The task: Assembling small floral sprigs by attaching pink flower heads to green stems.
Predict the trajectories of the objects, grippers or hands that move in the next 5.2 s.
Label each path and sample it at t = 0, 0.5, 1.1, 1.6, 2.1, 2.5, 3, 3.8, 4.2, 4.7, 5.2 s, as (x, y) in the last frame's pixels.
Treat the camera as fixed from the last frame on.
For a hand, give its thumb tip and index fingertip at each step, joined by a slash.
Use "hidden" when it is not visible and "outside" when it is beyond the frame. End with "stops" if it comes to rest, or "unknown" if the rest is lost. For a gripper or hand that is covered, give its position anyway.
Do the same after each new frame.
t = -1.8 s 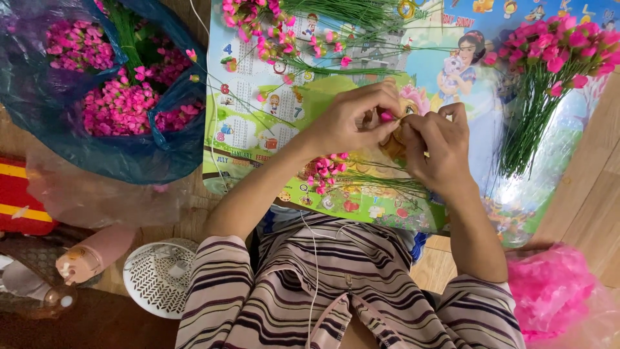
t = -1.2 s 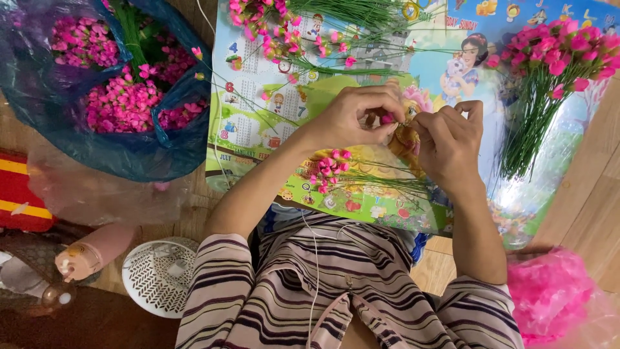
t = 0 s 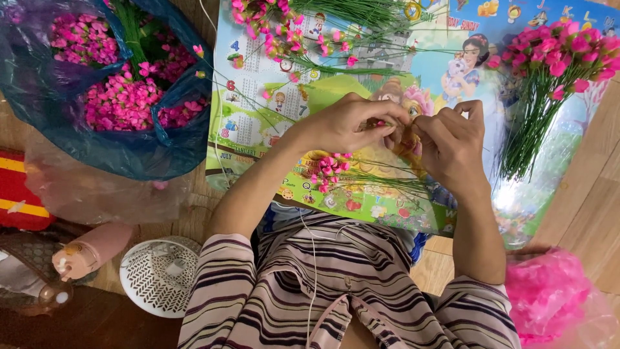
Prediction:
pink flower sprig with green stem: (384, 123) (371, 174) hidden hidden hidden hidden hidden hidden hidden hidden hidden
pink flower sprig with green stem: (266, 95) (266, 95) (266, 95) (268, 89) (313, 80) (397, 70) (406, 108) (402, 119) (404, 118) (399, 115) (395, 115)
left hand: (386, 130)/(406, 124) (358, 167)/(383, 164) (315, 157)/(328, 151) (276, 90)/(272, 83) (312, 84)/(309, 79) (402, 79)/(404, 63) (401, 117)/(410, 101) (401, 104)/(398, 116) (403, 103)/(400, 117) (401, 124)/(407, 112) (400, 118)/(410, 118)
right hand: (413, 117)/(413, 127) (412, 169)/(406, 177) (427, 171)/(409, 174) (422, 161)/(420, 153) (439, 128)/(431, 122) (455, 102)/(469, 90) (433, 105)/(415, 104) (417, 110)/(403, 117) (420, 109)/(404, 117) (416, 105)/(412, 112) (423, 104)/(412, 114)

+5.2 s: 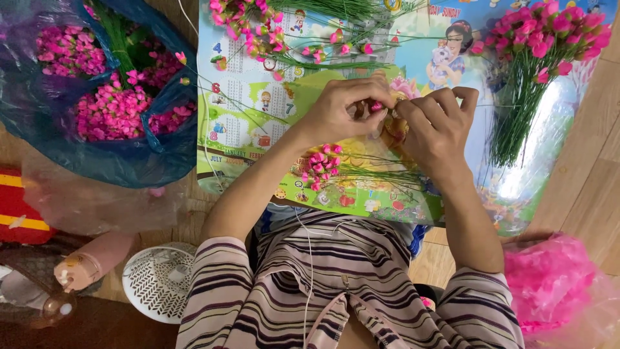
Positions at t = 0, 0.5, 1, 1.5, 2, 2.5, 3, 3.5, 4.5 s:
pink flower sprig with green stem: (379, 107) (373, 110) (374, 114) (389, 113) (388, 109) (363, 147) stops
green stem with small bud: (185, 80) (185, 80) (185, 80) (185, 80) (185, 80) (185, 80) hidden hidden (380, 99)
left hand: (384, 110)/(394, 109) (384, 117)/(388, 119) (379, 122)/(388, 114) (377, 116)/(395, 114) (367, 103)/(393, 103) (168, 52)/(169, 34) (201, 49)/(199, 64) (167, 20)/(172, 32) (386, 67)/(384, 70)
right hand: (406, 94)/(396, 105) (402, 99)/(390, 112) (410, 99)/(392, 117) (414, 99)/(395, 116) (406, 107)/(399, 118) (400, 145)/(393, 126) (401, 138)/(397, 124) (408, 128)/(402, 118) (373, 104)/(379, 102)

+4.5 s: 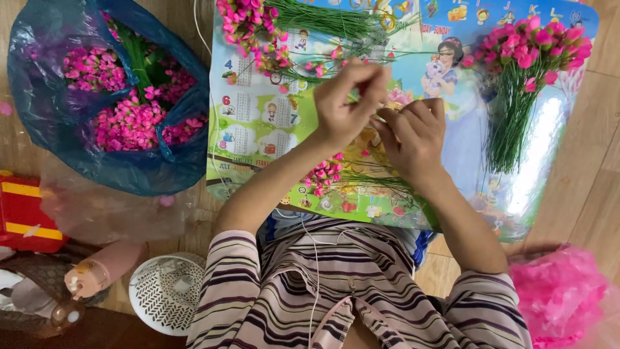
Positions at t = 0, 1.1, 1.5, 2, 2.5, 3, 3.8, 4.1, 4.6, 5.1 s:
green stem with small bud: (380, 109) (394, 115) (388, 120) (386, 124) (387, 129) (387, 130) (389, 122) (380, 124) (374, 126) (377, 130)
left hand: (386, 81)/(384, 83) (383, 117)/(391, 120) (384, 114)/(381, 128) (387, 116)/(380, 127) (383, 117)/(383, 134) (386, 119)/(385, 139) (396, 134)/(405, 120) (387, 129)/(391, 127) (385, 124)/(386, 124) (386, 140)/(395, 127)
right hand: (375, 115)/(380, 113) (401, 120)/(397, 123) (400, 122)/(392, 126) (405, 122)/(390, 130) (414, 127)/(390, 134) (410, 131)/(387, 131) (411, 120)/(400, 130) (410, 124)/(401, 133) (400, 126)/(392, 135) (406, 126)/(402, 136)

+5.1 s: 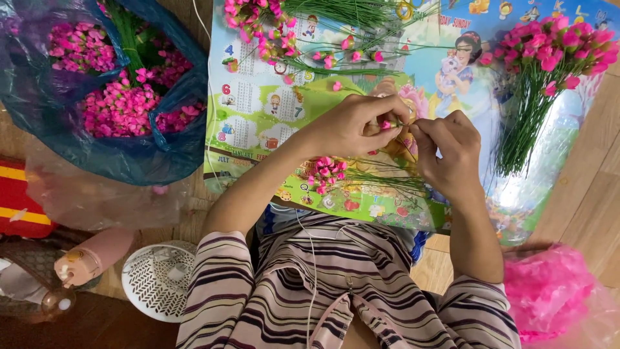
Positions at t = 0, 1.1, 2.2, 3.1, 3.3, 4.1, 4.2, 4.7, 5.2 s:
pink flower sprig with green stem: (336, 86) (336, 86) (336, 86) (336, 86) (336, 86) (338, 92) (335, 90) (359, 106) (404, 95)
green stem with small bud: (388, 125) (397, 122) (398, 100) (356, 159) (353, 161) hidden hidden hidden hidden
left hand: (394, 134)/(405, 121) (395, 124)/(406, 115) (395, 102)/(398, 107) (345, 181)/(356, 179) (345, 173)/(356, 175) (313, 119)/(314, 114) (316, 117)/(319, 110) (359, 105)/(360, 96) (405, 97)/(399, 107)
right hand: (415, 120)/(410, 129) (412, 123)/(408, 134) (452, 106)/(434, 120) (432, 193)/(424, 191) (416, 185)/(418, 185) (368, 112)/(368, 94) (360, 105)/(364, 95) (380, 97)/(382, 99) (418, 96)/(411, 103)

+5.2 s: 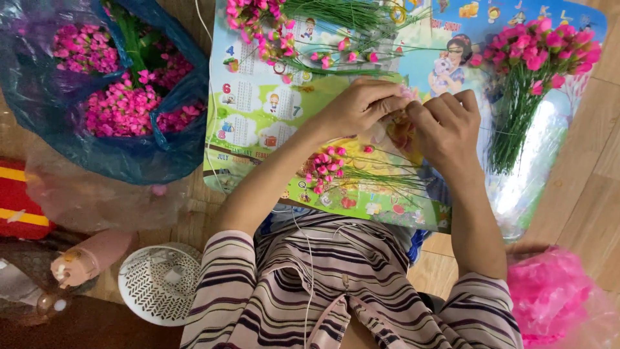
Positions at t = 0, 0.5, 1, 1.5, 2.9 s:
pink flower sprig with green stem: (404, 96) (401, 106) (403, 112) (406, 114) (391, 115)
left hand: (404, 99)/(398, 109) (400, 99)/(402, 114) (402, 101)/(385, 130) (406, 104)/(387, 129) (396, 123)/(398, 114)
right hand: (417, 98)/(410, 106) (412, 113)/(405, 121) (413, 120)/(403, 130) (414, 121)/(403, 129) (405, 110)/(406, 118)

